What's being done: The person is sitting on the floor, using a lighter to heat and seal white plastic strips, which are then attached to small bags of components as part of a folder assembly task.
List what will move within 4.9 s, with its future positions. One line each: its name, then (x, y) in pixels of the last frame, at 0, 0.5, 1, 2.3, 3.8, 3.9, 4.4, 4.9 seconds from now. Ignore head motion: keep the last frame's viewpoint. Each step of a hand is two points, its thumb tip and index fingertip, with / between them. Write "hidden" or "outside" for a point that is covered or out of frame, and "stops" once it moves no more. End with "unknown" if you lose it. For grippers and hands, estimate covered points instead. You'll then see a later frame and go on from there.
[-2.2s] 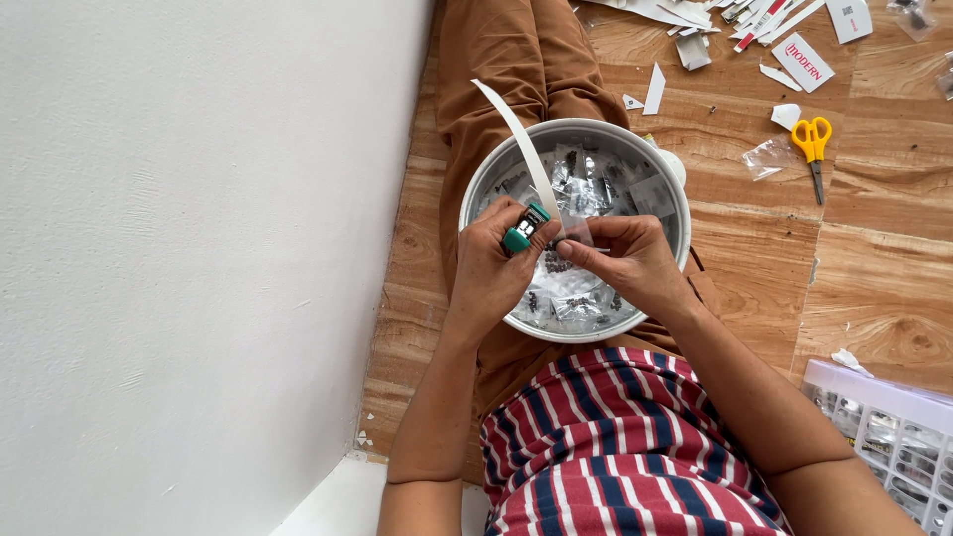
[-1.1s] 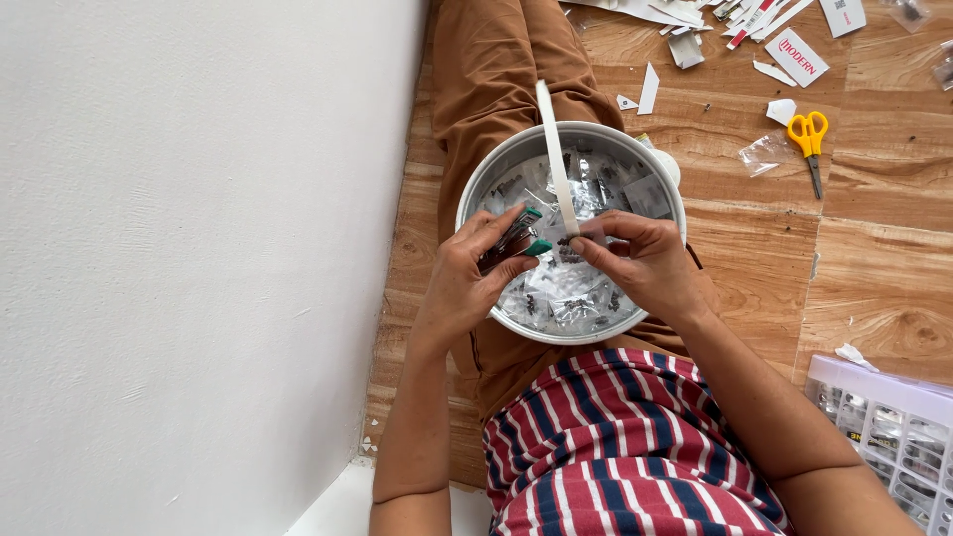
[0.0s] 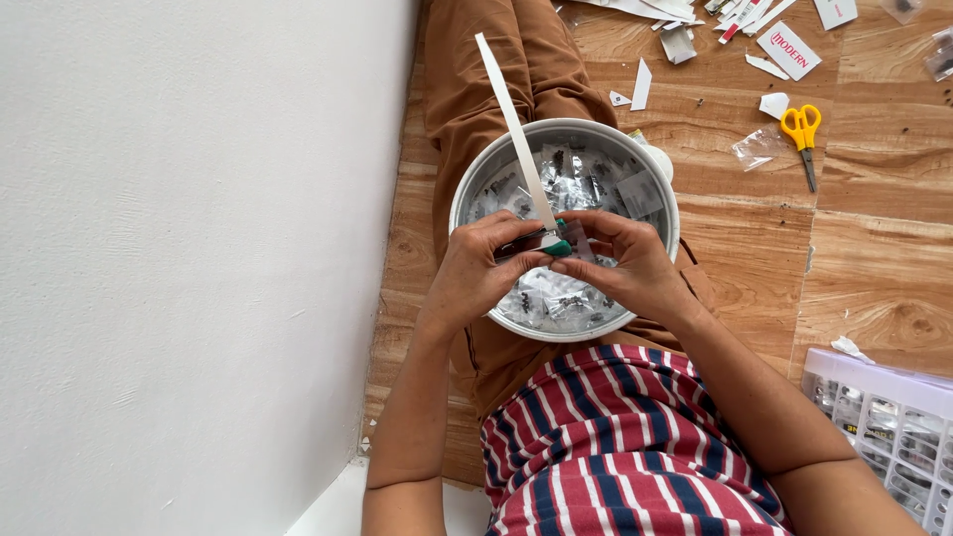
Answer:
small green stapler: (536, 243) (534, 243) (402, 229) (512, 228) (514, 234) (515, 232) (529, 236) (539, 246)
long white strip: (517, 134) (512, 128) (528, 163) (533, 159) (515, 153) (515, 149) (552, 139) (510, 113)
left hand: (551, 259)/(550, 226) (549, 258)/(548, 229) (412, 236)/(410, 246) (565, 230)/(553, 226) (564, 237)/(545, 242) (565, 240)/(545, 236) (547, 258)/(541, 210) (557, 260)/(556, 227)
right hand: (556, 266)/(555, 217) (553, 268)/(552, 217) (574, 245)/(572, 209) (576, 240)/(572, 228) (564, 262)/(564, 249) (563, 261)/(563, 248) (582, 249)/(582, 237) (569, 265)/(569, 231)

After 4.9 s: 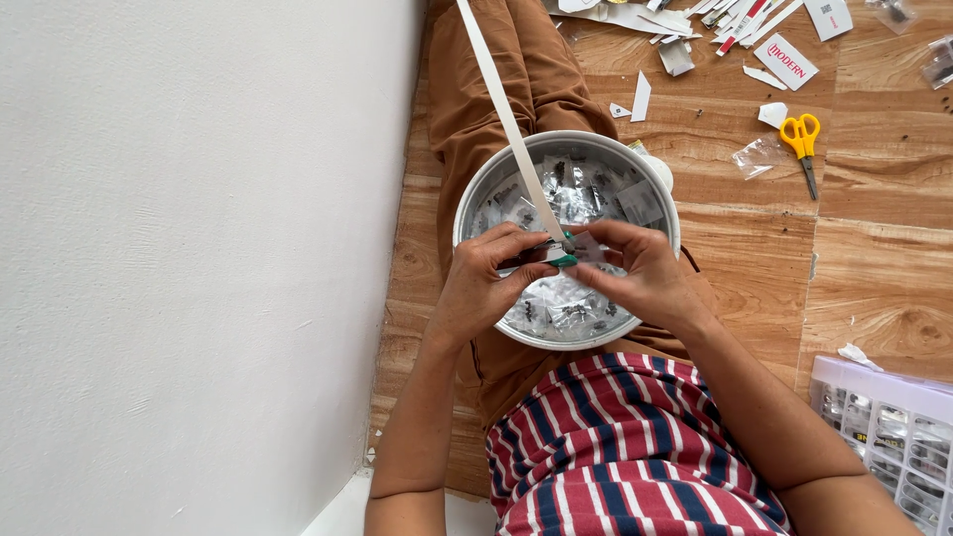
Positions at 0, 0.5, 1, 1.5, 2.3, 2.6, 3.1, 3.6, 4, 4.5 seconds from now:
small green stapler: (539, 255) (516, 229) (429, 247) (470, 276) (514, 277) (492, 250) (482, 244) (500, 248) stops
long white strip: (509, 125) (531, 164) (406, 143) (448, 162) (581, 150) (470, 136) (477, 175) (497, 186) (488, 180) (489, 177)
small clear bag of dark pieces: (582, 250) (581, 238) (490, 276) (505, 281) (546, 309) (545, 253) (544, 278) hidden hidden hidden
left hand: (557, 268)/(556, 235) (541, 243)/(526, 208) (486, 237)/(464, 246) (516, 266)/(498, 273) (553, 303)/(536, 298) (549, 238)/(532, 245) (529, 231)/(524, 243) (551, 251)/(530, 272) (550, 261)/(528, 275) (557, 260)/(534, 273)
right hand: (569, 273)/(569, 239) (584, 234)/(592, 202) (635, 178)/(633, 164) (603, 187)/(607, 185) (584, 270)/(556, 233) (584, 220)/(590, 194) (582, 277)/(574, 262) (559, 304)/(551, 259) (562, 309)/(560, 279) (562, 286)/(558, 275)

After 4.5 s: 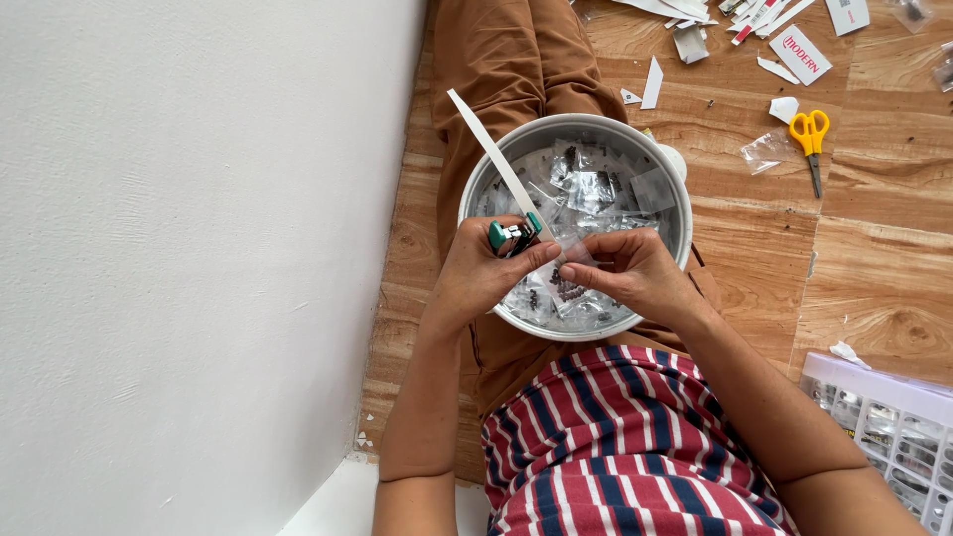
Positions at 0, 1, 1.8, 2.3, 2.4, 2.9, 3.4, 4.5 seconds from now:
small green stapler: (514, 235) (542, 254) (542, 248) (450, 236) (433, 234) (355, 224) (511, 227) (543, 229)
long white strip: (499, 161) (533, 146) (531, 165) (535, 170) (538, 176) (546, 171) (530, 151) (569, 137)
small clear bag of dark pieces: (572, 264) (596, 254) (589, 248) (588, 249) (591, 246) (590, 240) (583, 246) (599, 233)
left hand: (566, 249)/(542, 263) (568, 282)/(559, 230) (569, 267)/(560, 236) (396, 258)/(396, 259) (413, 273)/(414, 273) (374, 226)/(362, 206) (581, 233)/(559, 227) (558, 248)/(552, 207)
right hand: (567, 277)/(563, 265) (588, 262)/(583, 247) (581, 265)/(576, 229) (589, 253)/(583, 211) (588, 257)/(586, 205) (588, 248)/(590, 189) (579, 257)/(589, 183) (591, 245)/(592, 231)

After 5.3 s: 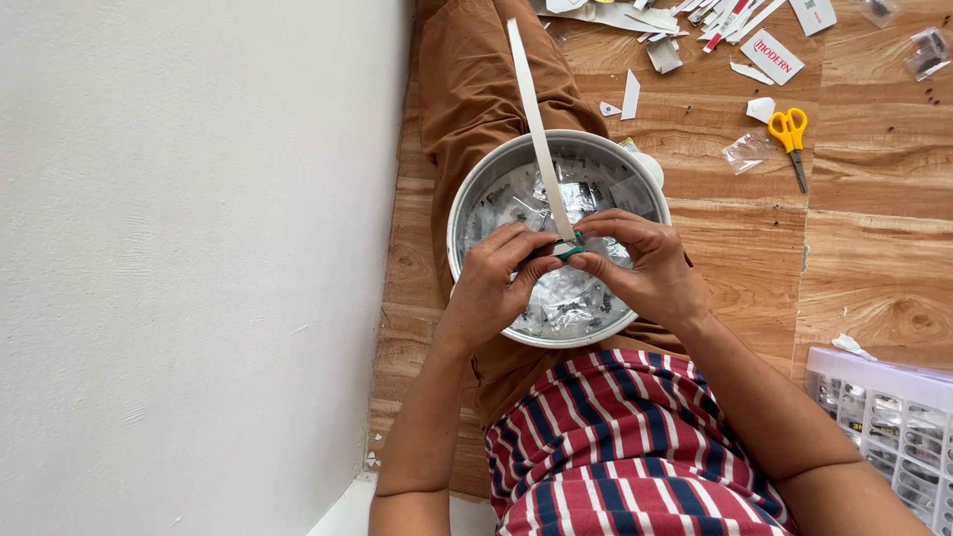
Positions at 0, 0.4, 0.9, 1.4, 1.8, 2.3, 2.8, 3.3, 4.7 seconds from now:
small green stapler: (548, 252) (513, 209) (495, 243) (480, 243) (465, 248) (464, 250) (463, 247) (464, 248) (533, 247)
long white strip: (539, 137) (487, 183) (520, 204) (494, 189) (466, 187) (461, 186) (466, 180) (473, 178) (559, 189)
small clear bag of dark pieces: (593, 247) (599, 219) (559, 256) (531, 256) (523, 247) (523, 246) (526, 247) (532, 255) hidden
left hand: (559, 259)/(564, 239) (508, 228)/(515, 208) (547, 236)/(536, 232) (524, 230)/(516, 243) (504, 228)/(503, 238) (497, 226)/(501, 236) (503, 224)/(508, 229) (508, 234)/(512, 233) (591, 251)/(571, 254)
right hand: (573, 261)/(573, 237) (580, 231)/(595, 191) (541, 267)/(558, 250) (662, 185)/(661, 177) (663, 204)/(662, 187) (658, 218)/(655, 200) (661, 227)/(665, 215) (659, 229)/(668, 222) (600, 224)/(588, 210)

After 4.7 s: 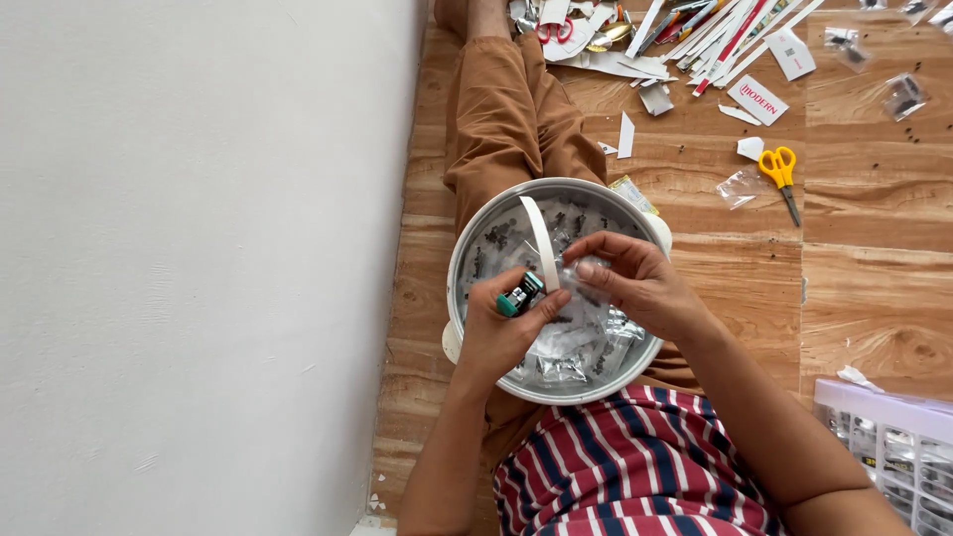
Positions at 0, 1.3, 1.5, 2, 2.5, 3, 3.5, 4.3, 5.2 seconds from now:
small green stapler: (520, 295) (514, 285) (511, 283) (517, 285) (516, 287) (529, 283) (541, 296) hidden (519, 270)
long white strip: (542, 238) (506, 217) (511, 228) (517, 215) (514, 215) (552, 197) (514, 186) (546, 200) (523, 196)
small clear bag of dark pieces: (584, 278) (565, 296) (567, 293) (570, 298) (571, 298) (586, 289) (586, 292) (581, 279) (561, 293)
left hand: (576, 298)/(557, 300) (569, 289)/(545, 302) (558, 276)/(541, 300) (561, 284)/(544, 308) (559, 282)/(543, 303) (558, 306)/(543, 252) (568, 314)/(560, 281) (400, 356)/(402, 354) (564, 280)/(547, 275)
right hand: (585, 268)/(573, 254) (571, 292)/(568, 281) (562, 323)/(558, 287) (561, 302)/(559, 297) (564, 304)/(561, 301) (585, 294)/(581, 281) (574, 310)/(569, 296) (573, 286)/(572, 274) (559, 295)/(554, 289)

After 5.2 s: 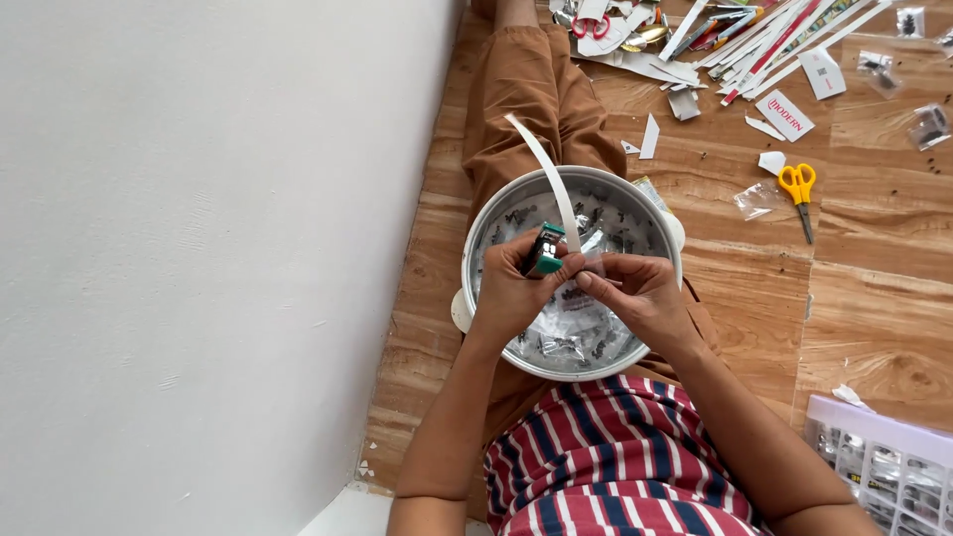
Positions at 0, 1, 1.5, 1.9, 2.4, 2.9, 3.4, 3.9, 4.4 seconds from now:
small green stapler: (543, 250) (551, 250) (568, 273) (566, 267) (528, 236) (476, 218) (481, 223) (421, 229) (422, 260)
long white strip: (554, 177) (587, 198) (563, 169) (564, 161) (544, 181) (491, 188) (490, 184) (426, 152) (452, 183)
small clear bag of dark pieces: (582, 277) (596, 271) (605, 275) (608, 273) (574, 264) (528, 230) (535, 236) (489, 242) (482, 286)
left hand: (587, 263)/(571, 257) (572, 264)/(568, 212) (587, 291)/(585, 255) (588, 283)/(584, 254) (568, 250)/(552, 244) (512, 218)/(504, 223) (520, 223)/(511, 230) (485, 219)/(466, 210) (469, 252)/(460, 251)
right hand: (579, 280)/(574, 274) (603, 274)/(598, 263) (600, 280)/(593, 273) (591, 275)/(591, 256) (587, 262)/(587, 220) (580, 292)/(574, 249) (577, 274)/(570, 257) (575, 254)/(575, 224) (581, 238)/(574, 223)

